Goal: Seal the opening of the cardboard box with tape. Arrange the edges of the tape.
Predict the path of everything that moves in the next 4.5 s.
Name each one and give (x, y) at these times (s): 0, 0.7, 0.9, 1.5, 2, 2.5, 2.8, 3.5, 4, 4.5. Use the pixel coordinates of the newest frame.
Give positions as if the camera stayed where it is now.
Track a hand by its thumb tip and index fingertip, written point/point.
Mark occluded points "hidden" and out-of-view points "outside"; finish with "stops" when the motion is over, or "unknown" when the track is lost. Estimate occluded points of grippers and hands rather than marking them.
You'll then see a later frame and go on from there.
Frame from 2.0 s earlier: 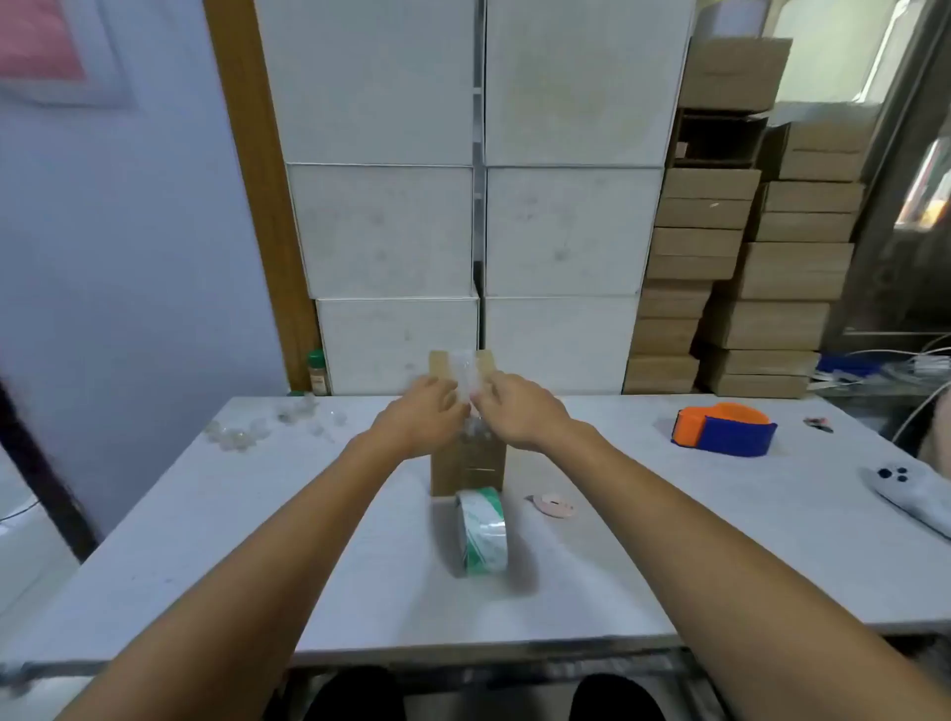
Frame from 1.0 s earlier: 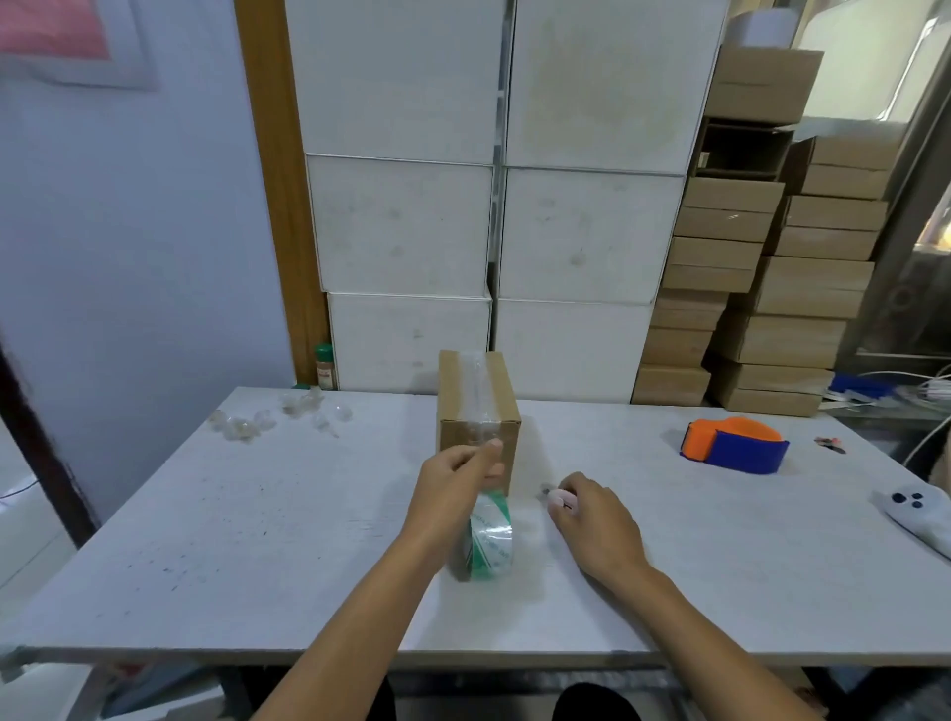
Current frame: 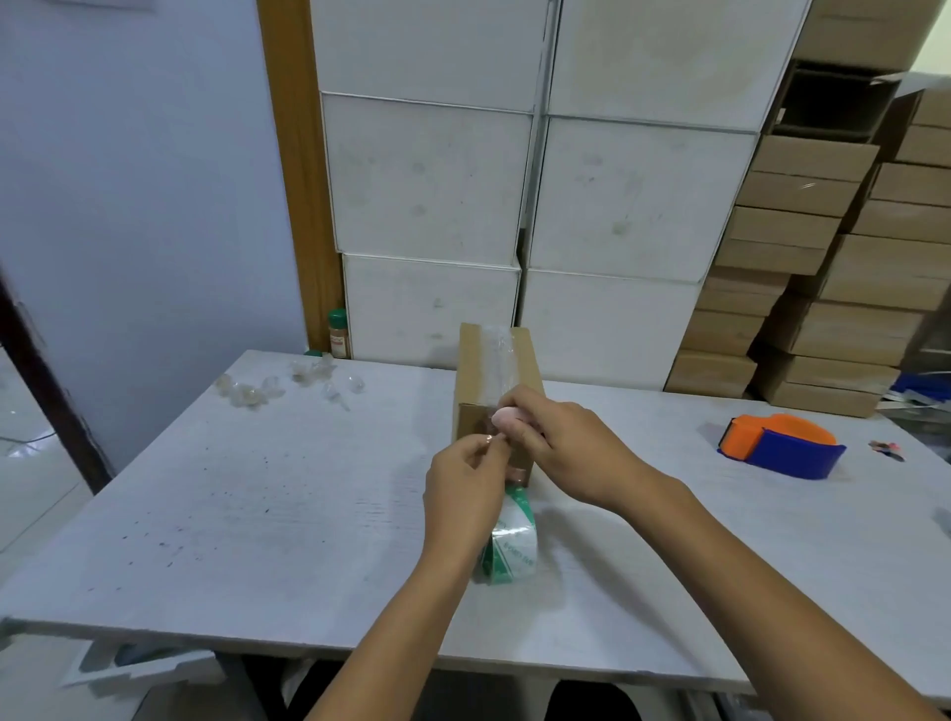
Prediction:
clear tape roll with green core: (510, 537) (510, 537) (509, 537) (496, 534) (451, 532) (439, 537) stops
small pink oval cutter: (511, 421) (510, 426) (517, 428) (540, 461) (557, 486) (572, 486) (581, 488) hidden hidden hidden
left hand: (502, 431)/(522, 455) (499, 437)/(522, 452) (496, 435)/(518, 448) (477, 436)/(495, 446) (413, 488)/(419, 453) (396, 522)/(391, 509) (384, 539)/(395, 491) (398, 510)/(396, 434) (504, 432)/(507, 390) (495, 429)/(499, 393)
right hand: (505, 415)/(506, 428) (509, 424)/(508, 430) (515, 426)/(516, 433) (536, 449)/(545, 461) (557, 482)/(564, 496) (568, 483)/(569, 494) (578, 492)/(574, 492) (578, 484)/(579, 442) (517, 440)/(516, 394) (523, 432)/(519, 400)

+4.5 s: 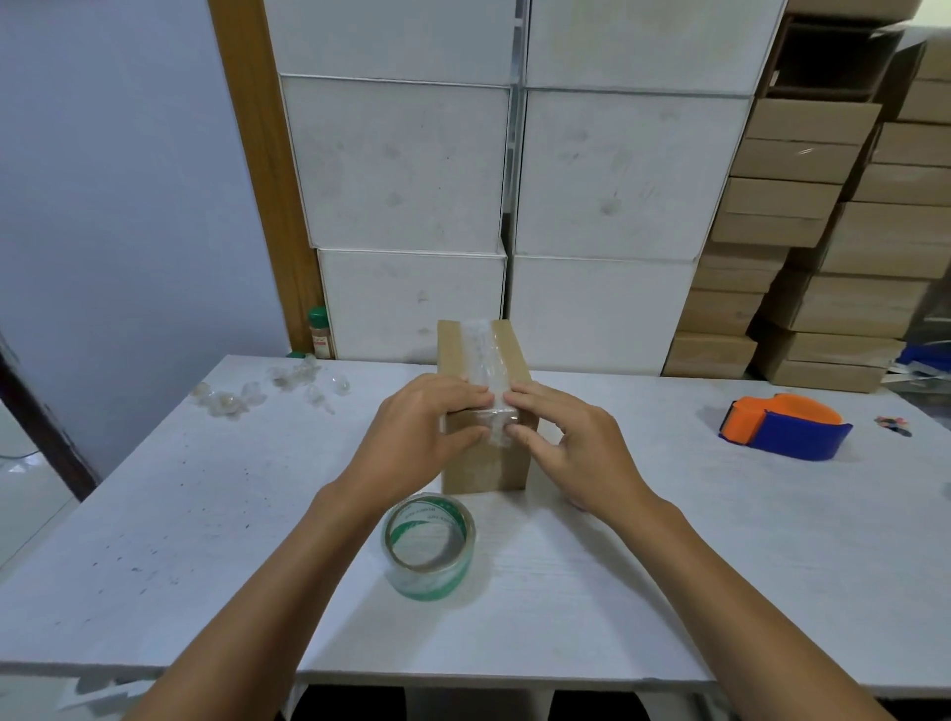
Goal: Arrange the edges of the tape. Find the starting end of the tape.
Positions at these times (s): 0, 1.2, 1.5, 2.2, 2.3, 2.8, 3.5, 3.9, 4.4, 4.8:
clear tape roll with green core: (429, 547) (429, 547) (421, 545) (416, 538) (414, 539) (430, 524) (506, 519) (514, 522) stops
left hand: (483, 429)/(486, 390) (360, 536)/(384, 522) (358, 537)/(363, 536) (357, 527)/(361, 526) (358, 529)/(362, 524) (380, 499)/(380, 479) (505, 469)/(504, 441) (519, 467)/(519, 442) (511, 468)/(507, 448) (515, 457)/(515, 457)
right hand: (513, 430)/(508, 396) (485, 461)/(469, 432) (387, 563)/(401, 476) (376, 565)/(394, 477) (368, 567)/(389, 477) (382, 551)/(405, 474) (494, 532)/(516, 462) (531, 495)/(529, 462) (543, 449)/(536, 438) (534, 454)/(526, 453)

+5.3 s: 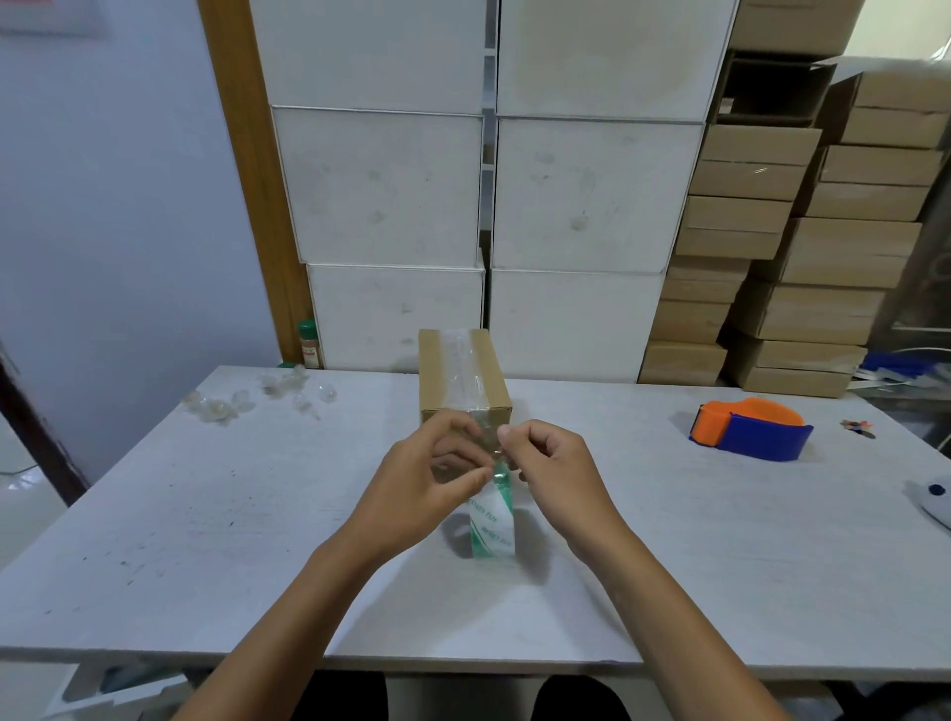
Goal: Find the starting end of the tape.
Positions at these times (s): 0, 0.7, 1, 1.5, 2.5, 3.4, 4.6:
clear tape roll with green core: (492, 513) (487, 513) (483, 514) (486, 512) (483, 513) (491, 506) (471, 527)
left hand: (486, 473)/(481, 438) (488, 461)/(492, 452) (483, 458)/(483, 455) (481, 458)/(485, 458) (479, 467)/(478, 441) (446, 488)/(456, 482) (439, 521)/(443, 510)
right hand: (503, 425)/(503, 464) (510, 427)/(501, 447) (502, 456)/(491, 454) (502, 452)/(492, 461) (484, 466)/(484, 438) (466, 521)/(476, 457) (434, 548)/(450, 480)

